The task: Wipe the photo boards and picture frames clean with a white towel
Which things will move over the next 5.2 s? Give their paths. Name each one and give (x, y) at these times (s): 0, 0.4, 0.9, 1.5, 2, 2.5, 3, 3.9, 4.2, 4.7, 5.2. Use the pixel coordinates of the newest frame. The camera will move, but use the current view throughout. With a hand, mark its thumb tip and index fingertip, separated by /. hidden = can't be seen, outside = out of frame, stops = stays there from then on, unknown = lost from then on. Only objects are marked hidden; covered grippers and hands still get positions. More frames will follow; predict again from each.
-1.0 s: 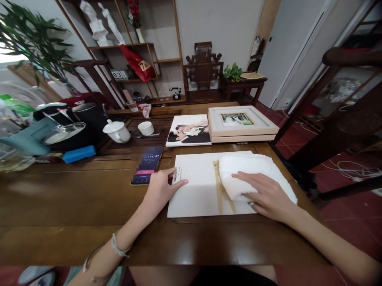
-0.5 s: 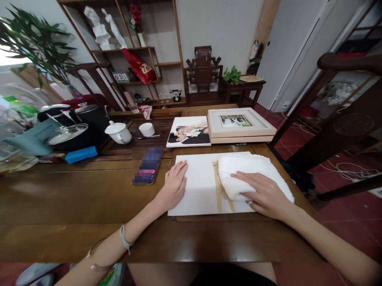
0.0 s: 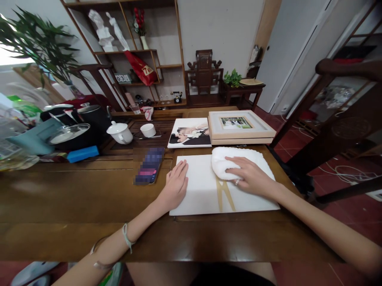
white fluffy towel: (240, 162) (249, 190) (247, 159) (245, 160) (268, 202) (242, 155) (262, 196) (249, 167) (243, 181) (234, 177) (221, 167)
right hand: (237, 177)/(223, 173) (257, 210)/(238, 210) (251, 177)/(238, 175) (248, 175)/(235, 173) (287, 223)/(265, 230) (247, 168)/(236, 168) (282, 218)/(256, 217) (251, 183)/(242, 182) (239, 203)/(232, 203) (233, 199)/(219, 195) (217, 189)/(207, 183)

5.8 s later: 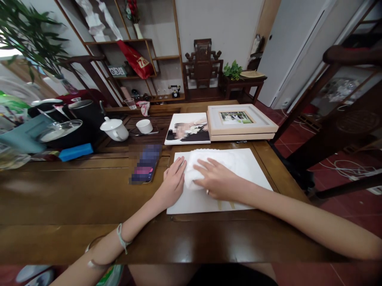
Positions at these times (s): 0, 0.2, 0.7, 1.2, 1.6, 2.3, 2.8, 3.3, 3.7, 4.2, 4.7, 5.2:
white fluffy towel: (211, 167) (212, 177) (209, 166) (253, 159) (204, 153) (206, 152) (226, 156) (225, 158) (214, 176) (214, 198) (220, 188) (223, 158)
right hand: (206, 191)/(195, 186) (205, 200)/(195, 194) (203, 173)/(200, 174) (242, 154)/(244, 161) (188, 152)/(189, 153) (189, 149)/(191, 150) (212, 155)/(214, 158) (216, 176)/(205, 172) (204, 197)/(191, 191) (200, 227)/(192, 224) (214, 220)/(203, 215) (216, 173)/(206, 170)

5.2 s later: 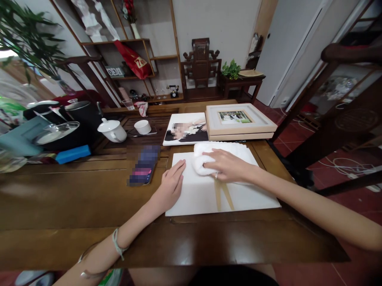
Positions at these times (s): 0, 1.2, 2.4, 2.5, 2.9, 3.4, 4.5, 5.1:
white fluffy towel: (222, 159) (250, 179) (251, 160) (257, 175) (255, 174) (254, 197) (241, 164) (255, 157)
right hand: (215, 173)/(205, 171) (263, 199)/(254, 201) (251, 172)/(256, 175) (264, 190)/(262, 191) (246, 181)/(256, 181) (261, 226)/(240, 230) (225, 165)/(230, 166) (238, 155)/(241, 157)

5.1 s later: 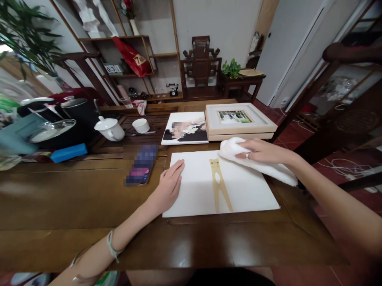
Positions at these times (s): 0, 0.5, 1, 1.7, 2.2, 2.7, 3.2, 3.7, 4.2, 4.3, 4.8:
white fluffy towel: (254, 157) (236, 158) (246, 160) (220, 155) (262, 161) (213, 198) (212, 169) (213, 160) (219, 205) (221, 178) (214, 211)
right hand: (237, 155)/(239, 158) (219, 157)/(220, 159) (226, 156)/(226, 158) (203, 154)/(203, 156) (233, 155)/(235, 158) (192, 223)/(191, 217) (204, 195)/(193, 191) (202, 179)/(194, 173) (205, 230)/(199, 223) (215, 201)/(204, 196) (213, 239)/(202, 239)

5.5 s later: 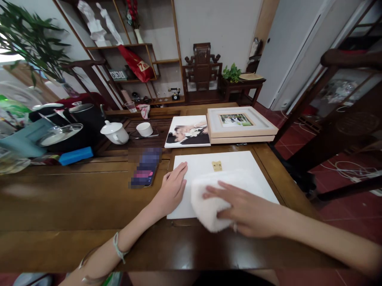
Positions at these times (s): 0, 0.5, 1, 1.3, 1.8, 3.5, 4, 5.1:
white fluffy towel: (226, 197) (241, 167) (252, 165) (256, 179) (252, 170) hidden (247, 201) (224, 168)
right hand: (232, 223)/(216, 223) (245, 186)/(235, 187) (250, 178)/(247, 180) (265, 199)/(258, 204) (255, 186)/(264, 187) unknown

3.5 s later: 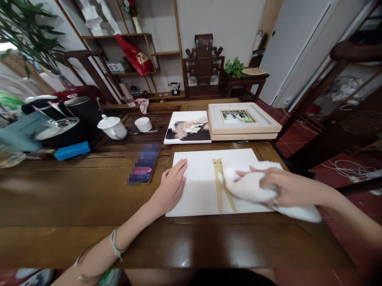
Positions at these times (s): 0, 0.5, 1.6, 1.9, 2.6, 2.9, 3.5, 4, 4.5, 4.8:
white fluffy towel: hidden (248, 200) (224, 166) (216, 200) (216, 212) (214, 192) (222, 185) (197, 153) (202, 152) (206, 151)
left hand: (185, 177)/(189, 164) (185, 177)/(191, 164) (185, 177)/(190, 164) (182, 181)/(189, 165) (179, 183)/(189, 164) (180, 184)/(190, 164) (184, 177)/(189, 164) stops

